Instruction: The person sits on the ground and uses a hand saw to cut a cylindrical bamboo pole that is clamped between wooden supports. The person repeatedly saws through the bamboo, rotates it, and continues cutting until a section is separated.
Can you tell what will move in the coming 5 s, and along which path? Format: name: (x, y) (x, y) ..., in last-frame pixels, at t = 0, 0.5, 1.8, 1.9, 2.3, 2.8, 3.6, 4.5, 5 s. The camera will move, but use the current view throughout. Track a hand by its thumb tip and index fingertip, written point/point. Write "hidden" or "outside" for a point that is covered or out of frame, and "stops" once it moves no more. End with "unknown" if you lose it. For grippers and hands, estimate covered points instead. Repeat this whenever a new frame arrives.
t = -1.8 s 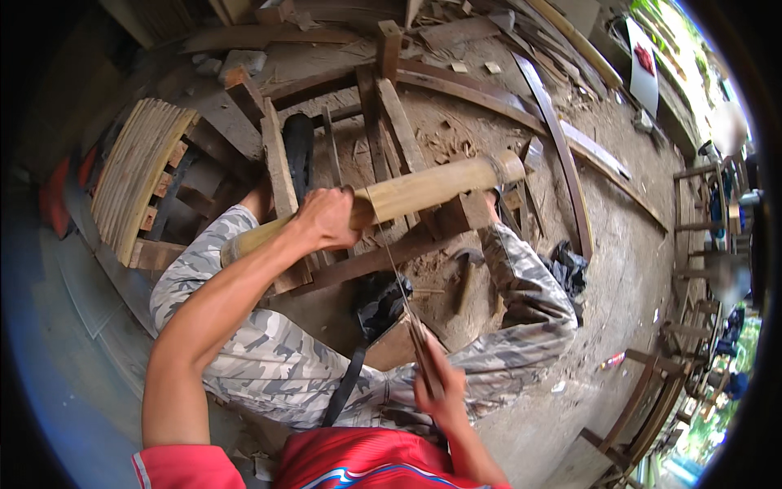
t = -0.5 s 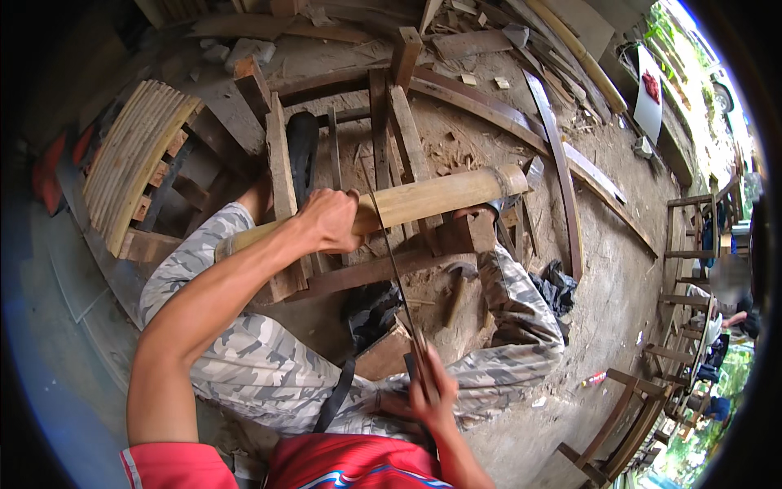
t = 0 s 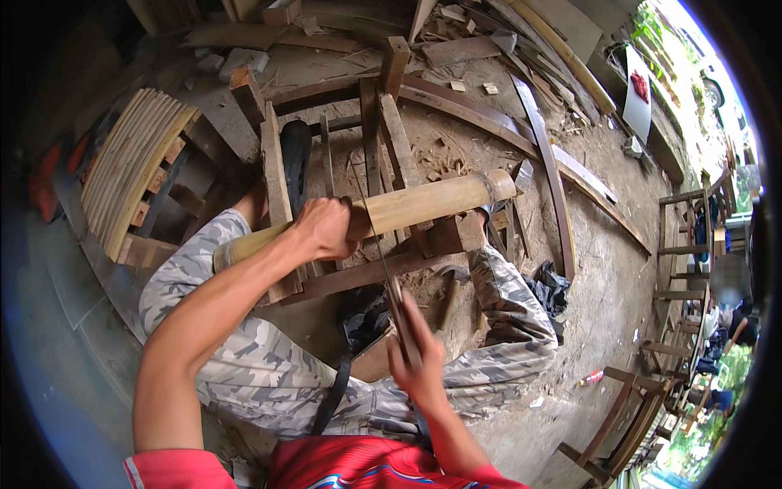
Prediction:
hand saw with wooden handle: (390, 279) (380, 251) (388, 279) (378, 247) (377, 237) (375, 239) (403, 346) (384, 246) (395, 287)
left hand: (342, 237)/(325, 224) (343, 241)/(325, 221) (346, 234)/(328, 217) (343, 237)/(323, 223) (343, 237)/(325, 216) (341, 242)/(322, 216) (355, 249)/(339, 219) stops
right hand: (398, 341)/(410, 296) (390, 324)/(404, 272) (394, 343)/(410, 297) (385, 316)/(399, 270) (382, 320)/(398, 270) (372, 310)/(395, 256) (417, 428)/(432, 386) (388, 313)/(408, 268) (395, 356)/(416, 312)

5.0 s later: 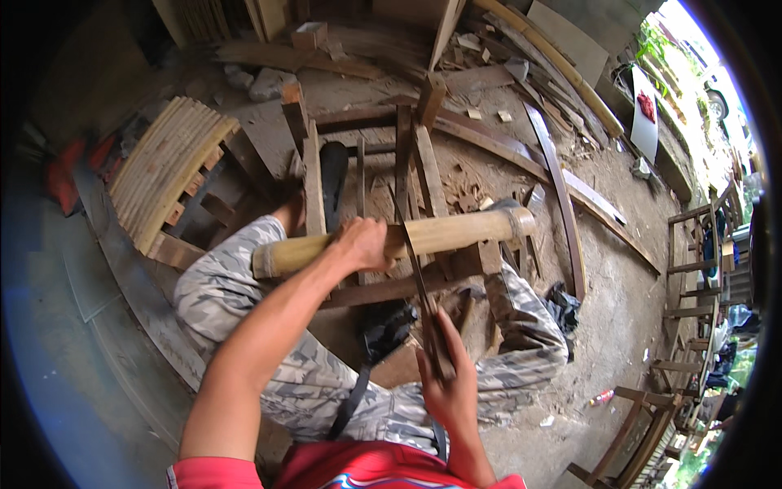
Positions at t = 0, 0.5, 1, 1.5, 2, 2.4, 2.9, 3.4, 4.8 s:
hand saw with wooden handle: (422, 291) (423, 289) (416, 332) (434, 348) (411, 260) (412, 259) (415, 288) (431, 312) (414, 270)
left hand: (386, 265)/(372, 236) (387, 264)/(372, 235) (378, 257)/(363, 233) (381, 261)/(368, 225) (378, 256)/(364, 232) (379, 262)/(365, 233) (379, 260)/(364, 228) (381, 264)/(368, 232) (369, 253)/(357, 241)
right hand: (419, 355)/(440, 314) (428, 346)/(441, 302) (415, 404)/(435, 358) (437, 427)/(456, 390) (414, 319)/(425, 279) (410, 316)/(427, 276) (413, 350)/(435, 309) (434, 379)/(451, 331) (414, 327)/(427, 286)

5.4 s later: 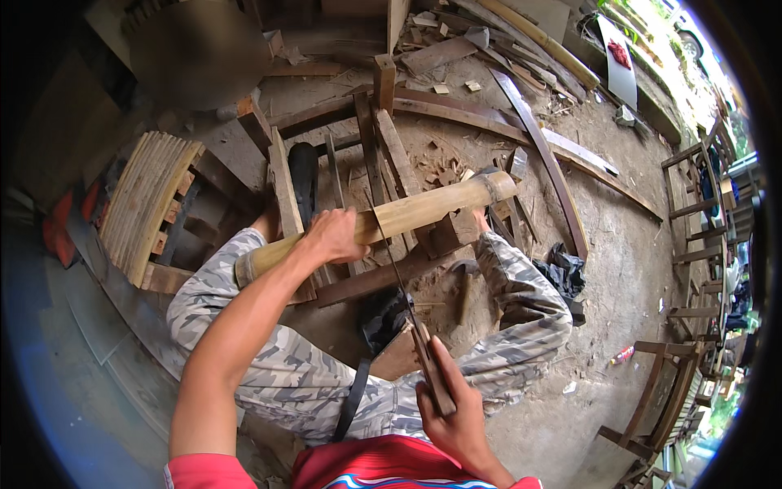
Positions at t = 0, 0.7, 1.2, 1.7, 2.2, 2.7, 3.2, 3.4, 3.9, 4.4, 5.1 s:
split bamboo pole: (378, 222) (378, 223) (377, 226) (374, 215) (379, 220) (384, 220) (362, 206) (365, 201) (367, 200) (366, 204) (374, 209)
hand saw with wooden handle: (409, 308) (385, 240) (420, 329) (387, 235) (465, 260) (449, 270) (448, 256) (442, 258) (438, 261) (438, 260) (408, 279)
left hand: (362, 248)/(344, 224) (357, 243)/(341, 229) (363, 251)/(347, 228) (356, 242)/(343, 226) (361, 246)/(363, 204) (358, 248)/(362, 213) (333, 205)/(346, 187) (344, 203)/(347, 184) (361, 188)/(346, 183) (342, 205)/(342, 194) (358, 229)/(342, 202)
right hand: (421, 393)/(440, 339) (393, 299)/(405, 250) (436, 420)/(452, 370) (409, 302)/(414, 257) (471, 353)/(492, 311) (458, 355)/(477, 314) (459, 343)/(476, 304) (455, 343)/(472, 303) (452, 341)/(469, 301) (452, 345)/(469, 306) (424, 355)/(440, 312)

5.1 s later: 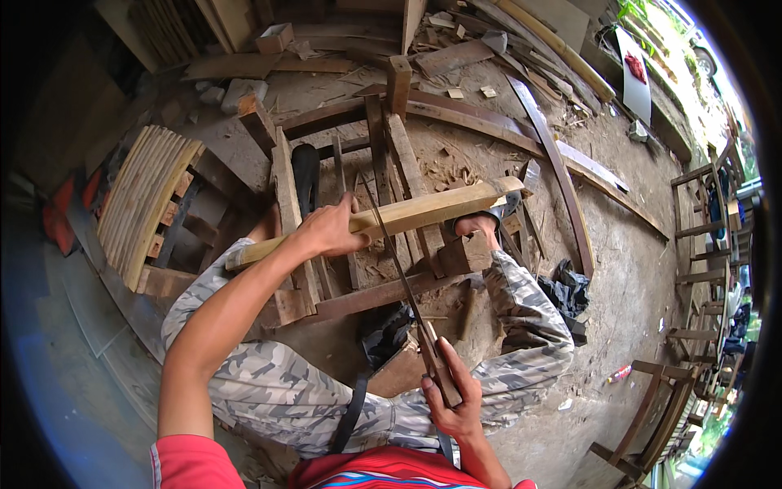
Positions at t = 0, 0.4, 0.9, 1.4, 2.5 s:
hand saw with wooden handle: (412, 302) (411, 318) (407, 309) (391, 264) (388, 245)
left hand: (362, 242)/(346, 211) (360, 245)/(346, 222) (341, 228)/(342, 222) (342, 232)/(345, 222) (334, 219)/(335, 218)
right hand: (424, 381)/(443, 339) (422, 399)/(439, 357) (419, 392)/(438, 344) (403, 325)/(415, 276) (399, 315)/(413, 268)

